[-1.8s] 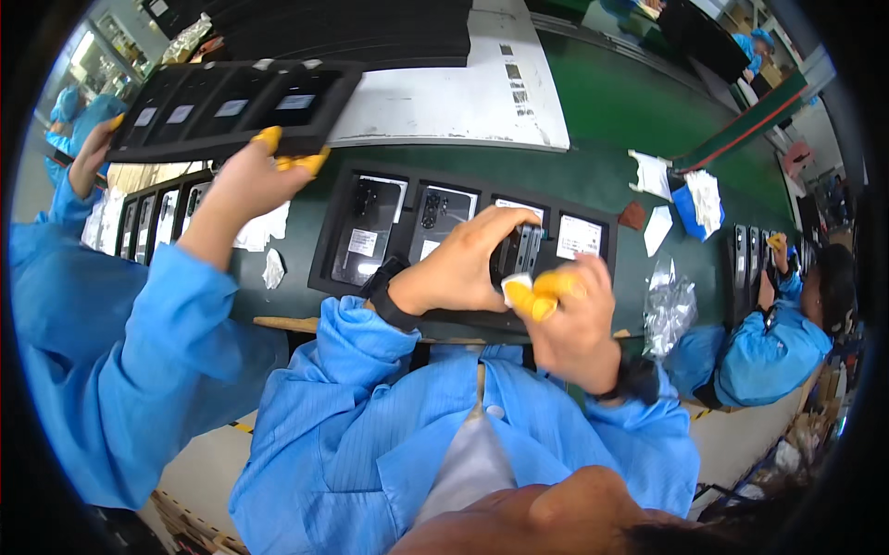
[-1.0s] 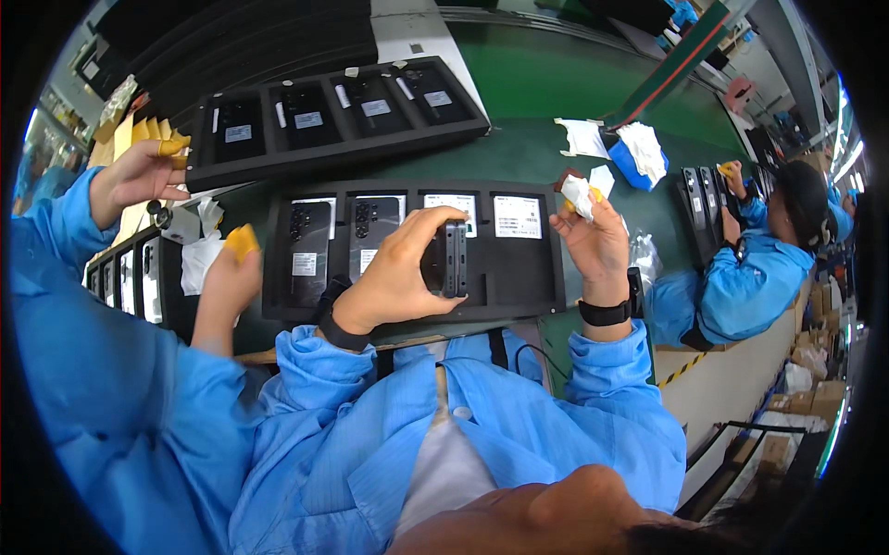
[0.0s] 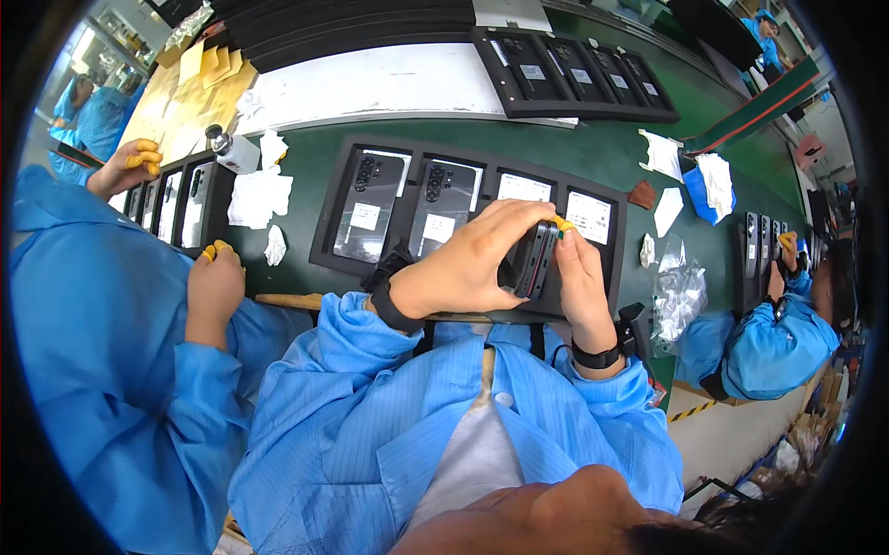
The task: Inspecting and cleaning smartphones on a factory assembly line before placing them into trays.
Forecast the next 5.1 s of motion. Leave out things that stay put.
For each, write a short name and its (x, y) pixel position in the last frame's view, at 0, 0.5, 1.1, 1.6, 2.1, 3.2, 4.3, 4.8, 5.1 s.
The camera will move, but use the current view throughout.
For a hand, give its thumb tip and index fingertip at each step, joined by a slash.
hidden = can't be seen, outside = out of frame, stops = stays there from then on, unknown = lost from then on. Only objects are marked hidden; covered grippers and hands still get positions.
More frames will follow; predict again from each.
grey smartphone: (529, 259) (508, 275) (514, 245) (517, 244) (520, 237) (514, 237) (526, 209) (527, 194) (527, 194)
grey smartphone: (543, 261) (522, 271) (524, 244) (527, 242) (531, 236) (526, 237) (588, 199) stops
left hand: (527, 290)/(554, 213) (489, 322)/(514, 230) (503, 281)/(513, 218) (513, 273)/(506, 213) (512, 259)/(514, 206) (519, 259)/(511, 207) (509, 230)/(505, 180) (382, 240)/(355, 203) (415, 238)/(385, 196)
right hand: (561, 231)/(538, 220) (536, 272)/(526, 240) (535, 247)/(537, 212) (530, 252)/(530, 225) (539, 244)/(544, 210) (524, 239)/(530, 207) (580, 223)/(605, 200) (624, 249)/(625, 223) (533, 220)/(544, 194)

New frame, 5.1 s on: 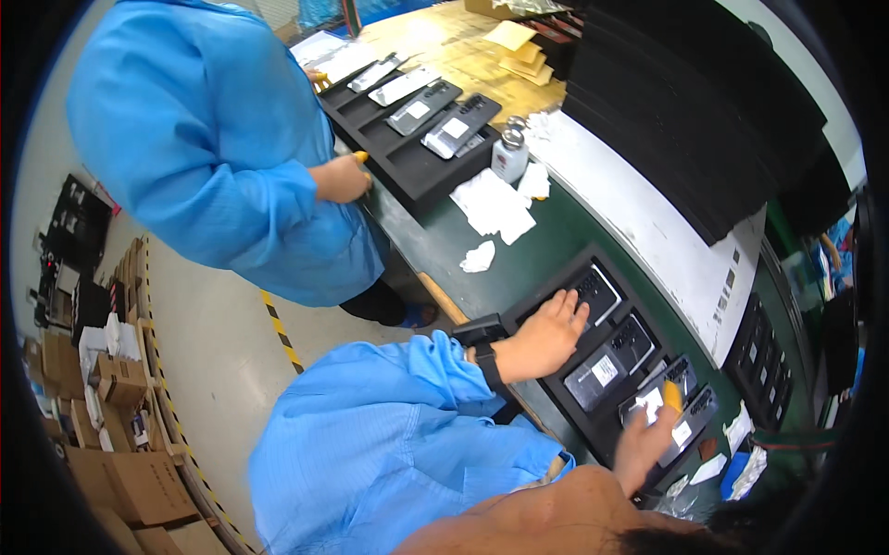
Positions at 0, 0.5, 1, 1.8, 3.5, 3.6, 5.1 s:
grey smartphone: (589, 298) (588, 290) (609, 318) (643, 367) (639, 363) (637, 363) (646, 355)
grey smartphone: (610, 362) (631, 338) (635, 350) (641, 373) (636, 369) (635, 369) (644, 359)
left hand: (569, 350)/(582, 304) (585, 335)/(596, 295) (571, 314)/(582, 275) (609, 396)/(630, 355) (624, 396)/(634, 353) (627, 392)/(634, 352) (582, 381)/(624, 326)
right hand: (645, 409)/(665, 397) (600, 349)/(627, 331) (627, 365)/(659, 344) (618, 388)/(635, 371) (621, 380)/(630, 362) (621, 380)/(630, 362) (615, 399)/(644, 376)

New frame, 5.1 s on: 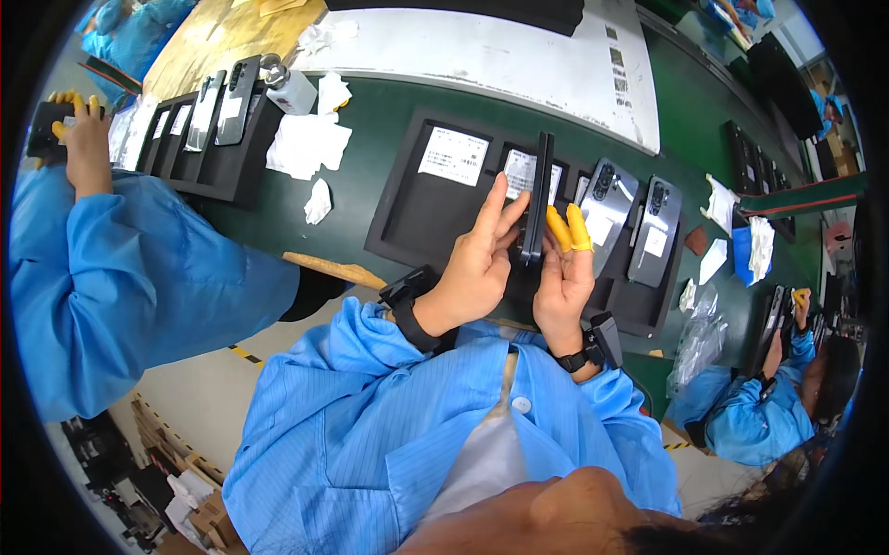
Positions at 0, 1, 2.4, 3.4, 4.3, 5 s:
grey smartphone: (535, 198) (533, 216) (511, 210) (542, 206) (538, 221) (529, 218)
grey smartphone: (543, 200) (544, 218) (519, 213) (553, 208) (548, 222) (539, 221)
small crumpled white wipe: (688, 296) (688, 296) hidden (505, 265) (523, 236) (544, 176)
left hand: (497, 255)/(500, 174) (482, 267)/(520, 203) (511, 272)/(498, 203) (520, 275)/(511, 228) (516, 281)/(509, 242) (517, 272)/(507, 236)
right hand: (549, 252)/(567, 211) (540, 240)/(551, 199) (675, 267)/(682, 261) (529, 294)/(512, 274) (541, 272)/(523, 250) (558, 218)/(542, 190)

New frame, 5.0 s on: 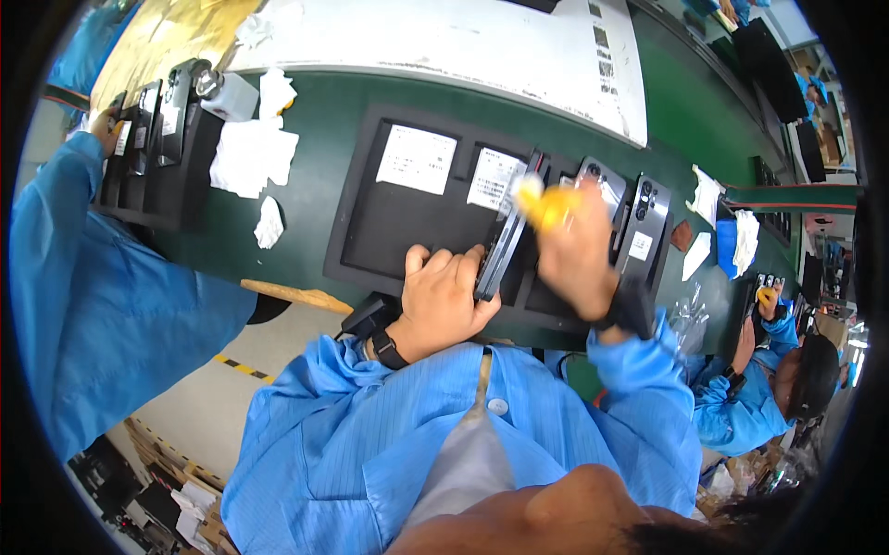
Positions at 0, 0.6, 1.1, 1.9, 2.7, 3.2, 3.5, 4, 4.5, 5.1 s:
grey smartphone: (506, 226) (509, 228) (500, 229) (497, 216) (520, 186) (535, 224) (532, 228) (532, 231) (532, 231) (536, 206)
grey smartphone: (517, 229) (521, 231) (512, 231) (507, 221) (532, 191) (549, 226) (545, 230) (546, 234) (547, 234) (549, 210)
small crumpled white wipe: (526, 189) (511, 229) (538, 150) (689, 249) (668, 277) stops
left hand: (494, 285)/(481, 247) (495, 290)/(481, 252) (491, 284)/(478, 250) (484, 276)/(474, 249) (514, 229)/(519, 171) (513, 263)/(529, 194) (515, 272)/(527, 200) (515, 274)/(529, 204) (514, 273)/(531, 205) (527, 259)/(543, 173)
right hand: (540, 229)/(522, 200) (531, 259)/(514, 238) (556, 179)/(540, 153) (690, 256)/(693, 244) (533, 231)/(542, 185) (541, 261)/(555, 219) (541, 264)/(554, 220) (542, 264)/(553, 227) (541, 264)/(556, 227) (547, 243)/(567, 202)

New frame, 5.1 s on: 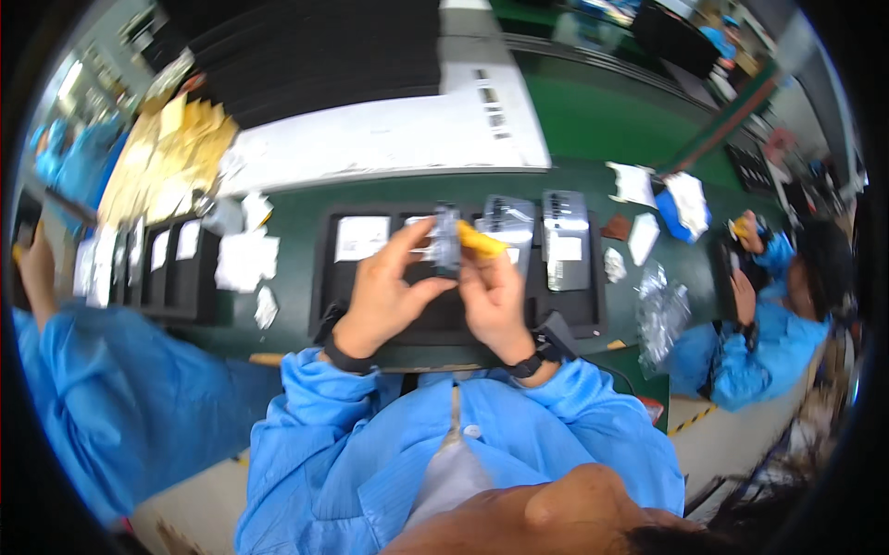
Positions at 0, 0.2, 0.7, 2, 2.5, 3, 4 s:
grey smartphone: (440, 241) (415, 225) (415, 218) (411, 227) (422, 229) (449, 228) (451, 233)
grey smartphone: (451, 241) (425, 227) (425, 221) (423, 229) (432, 229) (458, 217) (461, 229)
small crumpled white wipe: (614, 265) (614, 265) (614, 265) (609, 261) (627, 240) (442, 234) (448, 249)
left hand: (448, 283)/(431, 215) (428, 277)/(410, 188) (442, 275)/(424, 181) (434, 268)/(420, 190) (445, 275)/(434, 192) (453, 277)/(447, 197) (452, 282)/(450, 199)
right hand: (465, 268)/(463, 231) (448, 264)/(447, 222) (443, 257)/(447, 219) (609, 263)/(617, 259) (631, 249)/(630, 239) (478, 254)/(440, 239) (481, 272)/(448, 256)

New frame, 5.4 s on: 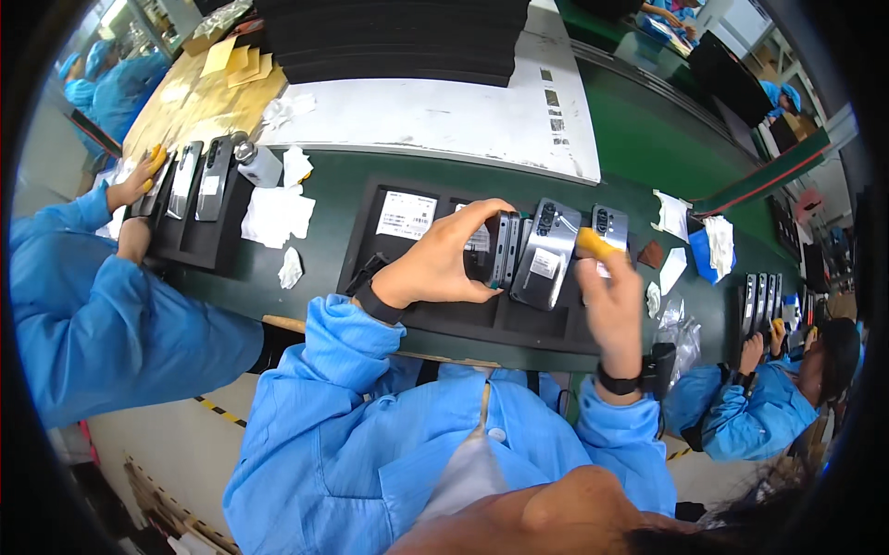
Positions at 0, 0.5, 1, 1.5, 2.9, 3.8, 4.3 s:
grey smartphone: (500, 250) (499, 247) (501, 252) (428, 206) (404, 214) stops
grey smartphone: (513, 251) (508, 248) (515, 253) (541, 242) (477, 230) stops
left hand: (495, 287)/(514, 211) (484, 286)/(507, 203) (484, 287)/(511, 208) (426, 221)/(439, 184) (327, 550)/(301, 538) (549, 301)/(552, 270) (471, 547)/(459, 537)
right hand: (579, 265)/(585, 237) (492, 270)/(505, 233) (506, 272)/(507, 238) (581, 246)/(571, 245) (608, 317)/(615, 303) (591, 317)/(614, 294) (592, 315)/(611, 295)

